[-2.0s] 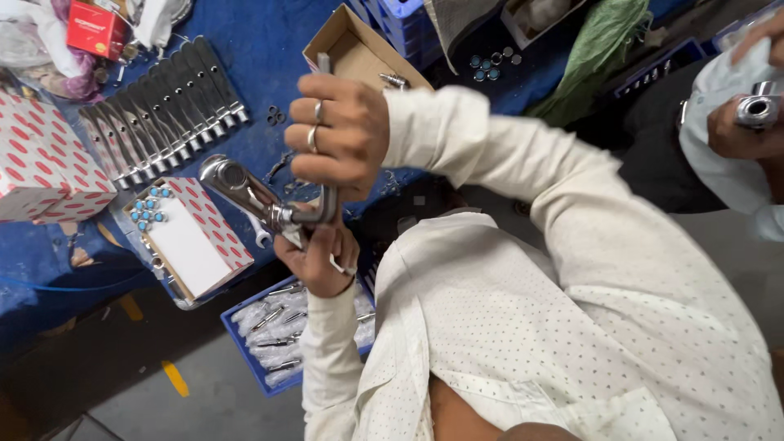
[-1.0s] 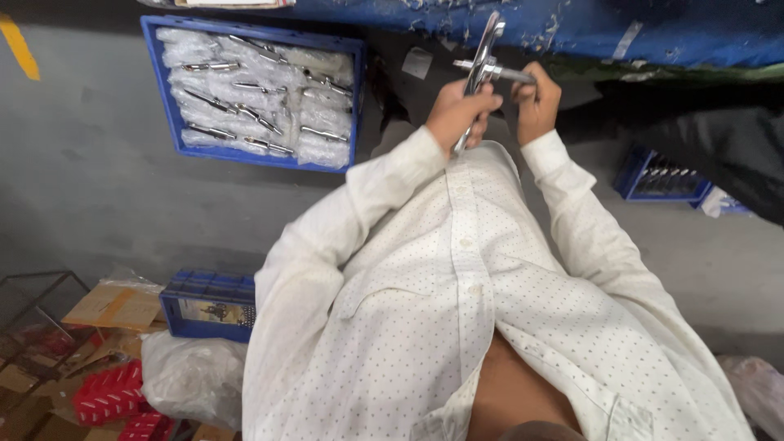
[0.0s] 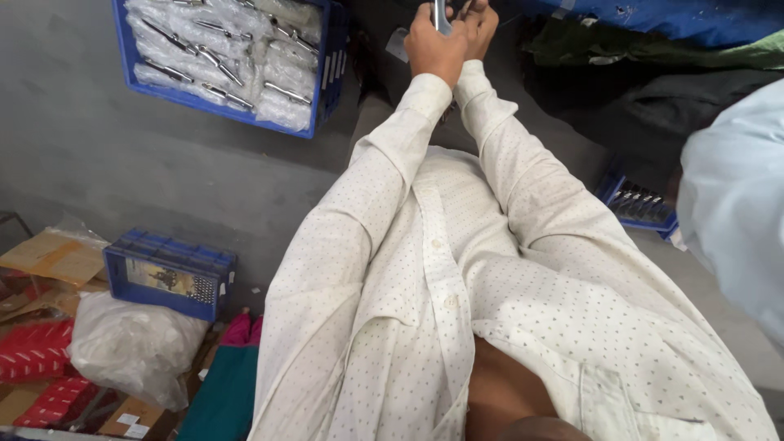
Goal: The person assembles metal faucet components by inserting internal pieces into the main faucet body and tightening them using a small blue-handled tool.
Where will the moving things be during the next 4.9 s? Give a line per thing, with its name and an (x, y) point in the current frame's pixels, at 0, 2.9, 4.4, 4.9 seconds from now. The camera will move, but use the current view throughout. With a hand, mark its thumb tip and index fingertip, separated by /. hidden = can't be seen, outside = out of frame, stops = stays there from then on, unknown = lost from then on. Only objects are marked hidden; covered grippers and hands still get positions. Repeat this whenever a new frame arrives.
chrome faucet body: (440, 15) outside hidden hidden
chrome faucet body: hidden hidden (310, 51) (331, 66)
large metal hex key: (467, 7) outside stops
left hand: (460, 14)/(447, 9) outside (292, 41)/(341, 27) (289, 65)/(365, 67)
right hand: outside/(467, 4) outside unknown

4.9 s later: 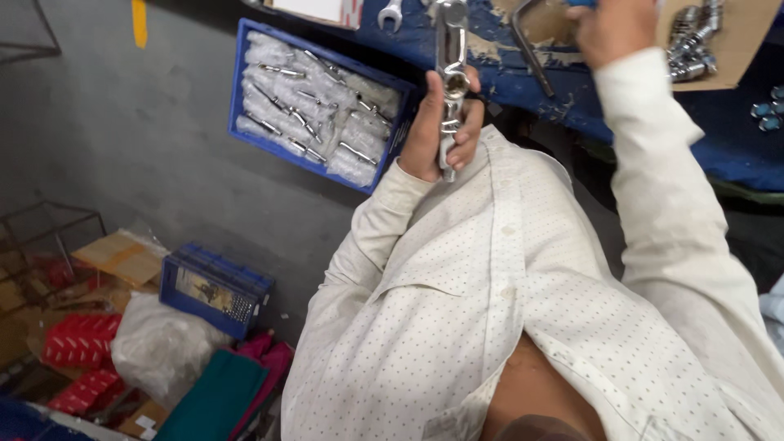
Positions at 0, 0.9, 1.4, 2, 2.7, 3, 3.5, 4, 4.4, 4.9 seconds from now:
chrome faucet body: (452, 86) (459, 81) (464, 71) (404, 60) (475, 90) (484, 94) (484, 90) (491, 87) (495, 90) (498, 103)
small blue-handled tool: (579, 4) (534, 154) (640, 143) (665, 128) (609, 162) (579, 163) (570, 156) (616, 150) (640, 144) outside
left hand: (426, 77)/(474, 93) (488, 101)/(479, 104) (483, 93)/(477, 102) (406, 71)/(393, 56) (494, 118)/(497, 105) (503, 120)/(502, 113) (500, 107)/(505, 108) (513, 109)/(508, 113) (519, 121)/(509, 114) (514, 143)/(514, 126)
right hand: (579, 13)/(591, 5) (505, 131)/(508, 108) (573, 99)/(573, 86) (609, 87)/(607, 78) (537, 137)/(533, 116) (531, 136)/(523, 106) (520, 133)/(521, 103) (541, 123)/(539, 101) (568, 140)/(548, 92) (588, 126)/(579, 99)

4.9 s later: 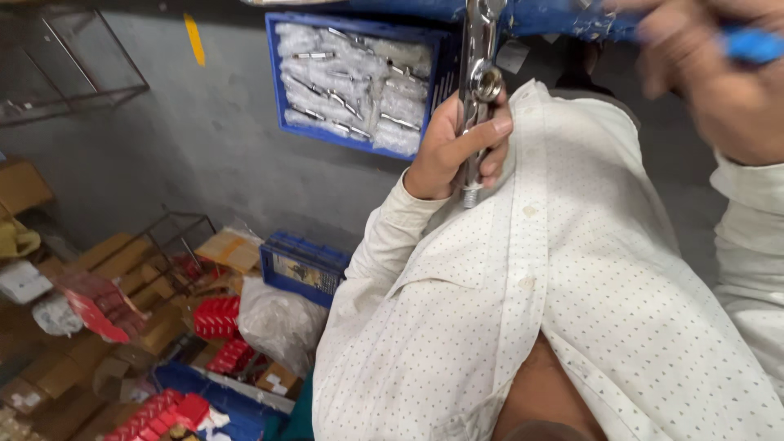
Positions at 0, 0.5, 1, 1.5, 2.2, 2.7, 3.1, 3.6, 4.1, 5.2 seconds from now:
chrome faucet body: (480, 88) (514, 119) (536, 134) (544, 139) (490, 83) (493, 77) (487, 78) (486, 78) (436, 90) (421, 81)
small blue-handled tool: (741, 44) (604, 64) (622, 84) (626, 92) (576, 135) (590, 132) (585, 145) (587, 153) (711, 112) outside
left hand: (503, 126)/(505, 107) (501, 127)/(533, 140) (507, 128)/(565, 165) (522, 150)/(581, 157) (488, 115)/(521, 87) (488, 115)/(521, 74) (494, 116)/(511, 75) (495, 114)/(506, 68) (476, 111)/(473, 103) (449, 99)/(450, 85)
right hand: (575, 94)/(561, 66) (579, 52)/(557, 33) (596, 92)/(590, 60) (598, 94)/(599, 64) (562, 91)/(550, 68) (564, 102)/(556, 82) (543, 129)/(537, 109) (550, 126)/(551, 111) (642, 75)/(637, 61) outside

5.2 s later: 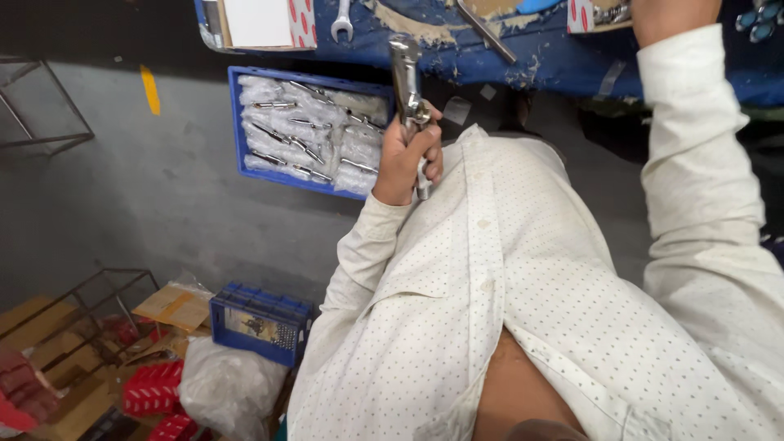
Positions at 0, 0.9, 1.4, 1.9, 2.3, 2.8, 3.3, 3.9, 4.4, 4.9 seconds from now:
chrome faucet body: (412, 113) (455, 118) (464, 105) (475, 111) (476, 104) (464, 112) (435, 100) (460, 109) (455, 124) (403, 110)
metal faucet cartridge: hidden (480, 122) (485, 111) (511, 107) (504, 106) (504, 108) (447, 99) (468, 121) (471, 137) hidden
left hand: (437, 130)/(437, 119) (455, 117)/(487, 112) (466, 118)/(478, 120) (471, 132)/(481, 86) (470, 125)/(483, 81) (475, 140)/(490, 92) (403, 111)/(465, 80) (440, 121)/(458, 86) (435, 149)/(448, 94) (420, 112)/(427, 128)
right hand: (632, 14)/outside (476, 128)/(481, 114) (487, 120)/(491, 97) (510, 115)/(522, 101) (507, 111)/(521, 103) (504, 115)/(519, 107) (471, 96)/(463, 94) (471, 126)/(470, 114) (464, 128)/(469, 150) (472, 46)/(485, 24)

